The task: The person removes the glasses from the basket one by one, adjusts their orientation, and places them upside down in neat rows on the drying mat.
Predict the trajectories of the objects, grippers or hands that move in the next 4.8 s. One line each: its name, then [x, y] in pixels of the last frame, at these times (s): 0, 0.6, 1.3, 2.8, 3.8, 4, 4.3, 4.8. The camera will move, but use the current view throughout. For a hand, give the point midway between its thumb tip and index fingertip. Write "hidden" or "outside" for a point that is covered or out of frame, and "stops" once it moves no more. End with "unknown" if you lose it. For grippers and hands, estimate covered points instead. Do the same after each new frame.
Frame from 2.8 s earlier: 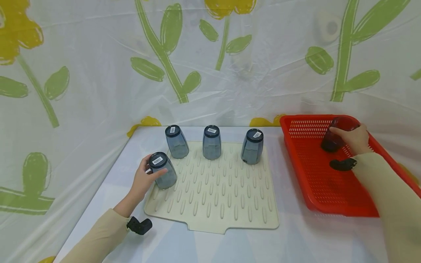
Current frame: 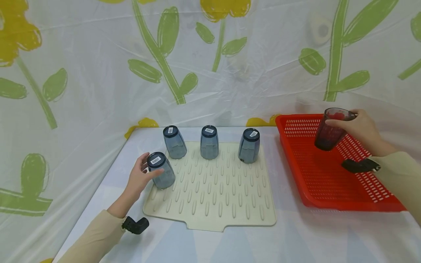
blue-gray translucent drinking glass: [332, 129] [333, 130] [334, 129] [302, 131] [281, 143] [277, 144] [270, 146] [261, 150]
left hand: [152, 161] [151, 159] [151, 154] [171, 147] [201, 155] [204, 158] [211, 160] [217, 162]
right hand: [339, 117] [341, 117] [342, 114] [308, 116] [287, 128] [284, 129] [275, 132] [266, 137]

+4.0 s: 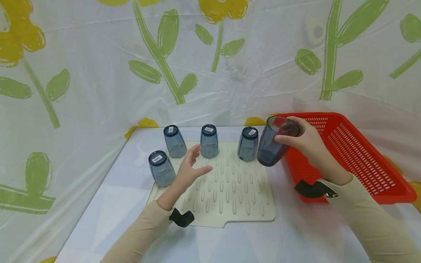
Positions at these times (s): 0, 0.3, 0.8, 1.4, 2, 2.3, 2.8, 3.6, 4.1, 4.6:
blue-gray translucent drinking glass: [275, 141] [269, 143] [259, 147] [248, 151] [243, 151] [240, 150] [237, 148] [233, 148] stops
left hand: [204, 156] [211, 157] [217, 159] [223, 162] [231, 164] [232, 163] [231, 163] [222, 161] [216, 158] [216, 156]
right hand: [281, 126] [273, 129] [264, 134] [253, 140] [249, 140] [246, 138] [244, 137] [246, 141] [249, 143] [251, 146]

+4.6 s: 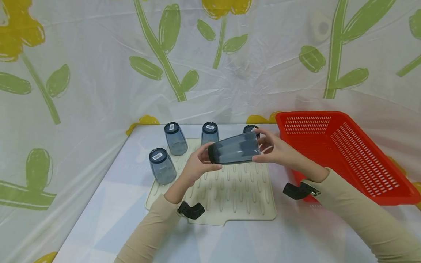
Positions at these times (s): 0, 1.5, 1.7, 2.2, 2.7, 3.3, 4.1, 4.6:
blue-gray translucent drinking glass: [235, 149] [236, 153] [235, 155] [234, 155] [233, 155] [231, 155] [217, 157] [210, 160]
left hand: [216, 155] [215, 148] [216, 147] [218, 143] [222, 142] [226, 141] [216, 145] [210, 148]
right hand: [252, 145] [251, 155] [249, 159] [245, 163] [242, 165] [241, 164] [247, 152] [250, 153]

